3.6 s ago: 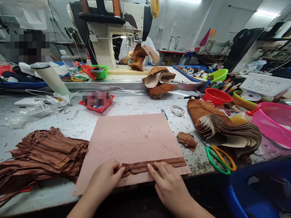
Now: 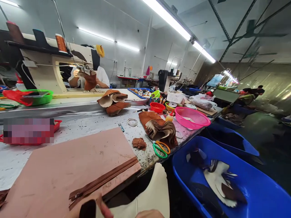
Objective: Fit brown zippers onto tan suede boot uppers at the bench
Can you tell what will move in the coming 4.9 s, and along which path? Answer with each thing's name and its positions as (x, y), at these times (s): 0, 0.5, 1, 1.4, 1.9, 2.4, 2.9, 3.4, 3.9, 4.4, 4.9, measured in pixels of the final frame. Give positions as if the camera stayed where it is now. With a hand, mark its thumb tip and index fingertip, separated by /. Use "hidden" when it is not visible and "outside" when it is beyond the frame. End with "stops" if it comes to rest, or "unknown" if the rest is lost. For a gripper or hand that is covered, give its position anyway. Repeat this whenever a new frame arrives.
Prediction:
tan suede boot upper: (141, 203) (115, 211) outside (94, 214) (91, 216) (93, 211) (99, 210) (110, 202) (117, 203) (120, 198) (121, 194)
white tape backing strip: hidden hidden (123, 165) (122, 164) (121, 165) (120, 164) (122, 162) hidden hidden hidden (130, 168)
left hand: (102, 211)/(107, 210) outside/(115, 210) outside/(85, 217) outside/(81, 214) outside/(81, 212) (67, 217)/(81, 208) outside/(91, 201) outside/(100, 192) outside/(110, 192) outside/(112, 191) (119, 212)/(120, 186)
right hand: outside (127, 203)/(126, 173) (94, 207)/(99, 206) (94, 199)/(98, 201) (94, 198)/(98, 201) (96, 194)/(103, 195) (97, 191)/(102, 193) (110, 181)/(114, 184) (110, 179)/(114, 184) (119, 174)/(122, 178) (121, 178)/(127, 173)

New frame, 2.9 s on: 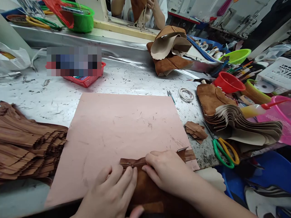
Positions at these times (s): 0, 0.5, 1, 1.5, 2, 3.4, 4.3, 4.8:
brown zipper: (152, 160) (155, 158) (154, 157) (153, 156) (156, 155) (151, 154) (153, 153) (150, 153)
tan suede boot upper: (152, 195) (165, 192) (171, 195) (175, 190) (179, 190) (187, 192) (184, 195) (179, 191)
green and orange handled scissors: (221, 147) (221, 147) (221, 147) (221, 147) (221, 147) (221, 147) (224, 202) (207, 196)
white tape backing strip: (182, 150) hidden hidden hidden (189, 159) (190, 148) (183, 151) (182, 150)
left hand: (143, 202)/(139, 174) (151, 214)/(148, 168) (165, 210)/(157, 170) (161, 204)/(158, 169) (176, 209)/(169, 170) (177, 163)/(182, 162) (174, 163)/(184, 155) (172, 164)/(183, 154)
right hand: (145, 165)/(149, 169) (159, 161)/(164, 166) (160, 159)/(162, 165) (171, 159)/(175, 165) (182, 173)/(187, 166) (191, 160)/(189, 142) (225, 211)/(206, 183) (206, 205)/(190, 187)

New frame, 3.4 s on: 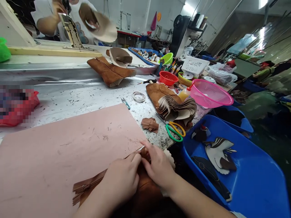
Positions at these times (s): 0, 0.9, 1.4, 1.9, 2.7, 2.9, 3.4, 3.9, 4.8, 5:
brown zipper: (107, 173) (113, 170) (111, 172) (110, 172) (103, 174) (101, 175) (95, 190) (93, 193) (91, 194) (74, 208)
tan suede boot upper: (143, 191) (145, 195) (140, 194) (141, 192) (143, 181) (144, 183) (143, 194) (144, 198) (145, 200) (137, 203)
green and orange handled scissors: (172, 128) (173, 180) (163, 182) (162, 159) (161, 135) (170, 140) (173, 136) stops
white tape backing strip: (141, 148) (138, 154) (137, 153) (138, 150) (140, 147) (140, 147) hidden hidden (150, 150) hidden
left hand: (132, 169)/(140, 164) (131, 169)/(141, 157) (131, 172)/(140, 156) (130, 172)/(140, 156) (130, 167)/(138, 158) (132, 160)/(135, 154) (138, 157)/(140, 160) (139, 158)/(143, 163) (140, 160)/(143, 165) (132, 164)/(140, 166)
right hand: (144, 159)/(139, 144) (170, 189)/(162, 171) (158, 193)/(154, 183) unknown

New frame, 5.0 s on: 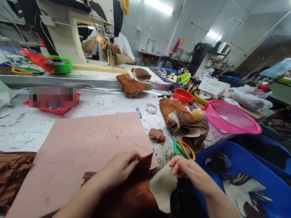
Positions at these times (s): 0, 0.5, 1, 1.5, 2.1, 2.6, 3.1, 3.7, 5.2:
brown zipper: (91, 176) (128, 172) outside (117, 176) hidden hidden (84, 190) (81, 188) (96, 181)
tan suede boot upper: (134, 194) (135, 196) (84, 50) (103, 158) (105, 153) (107, 154) (108, 157) (103, 158) (106, 160)
left hand: (136, 161)/(142, 165) outside/(102, 208) unknown
right hand: (174, 159)/(170, 168) (158, 199)/(149, 199) (120, 51)/(119, 58) (127, 169)/(126, 174) (79, 179)/(80, 181) (94, 158)/(96, 165) unknown

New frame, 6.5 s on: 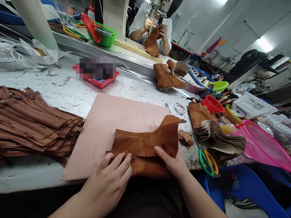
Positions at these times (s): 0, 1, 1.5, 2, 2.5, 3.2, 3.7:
brown zipper: (141, 157) (140, 156) (127, 157) (132, 155) stops
tan suede boot upper: (145, 148) (145, 149) (143, 147) (142, 146) (141, 144) (139, 146) (138, 145)
left hand: (128, 176)/(132, 165) (135, 179)/(138, 165) (147, 172)/(150, 158) (149, 173)/(151, 160) (157, 175)/(160, 157) (159, 178)/(162, 157) (159, 175)/(162, 158)

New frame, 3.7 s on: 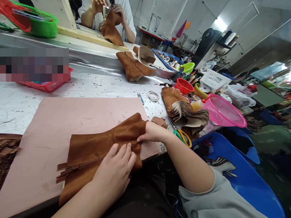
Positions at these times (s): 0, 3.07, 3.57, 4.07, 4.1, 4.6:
tan suede boot upper: (105, 150) hidden (161, 44) hidden hidden hidden
right hand: (138, 142)/(133, 134) (165, 121)/(134, 138) outside/(184, 11) (52, 123)/(44, 122) (31, 133)/(21, 133) outside

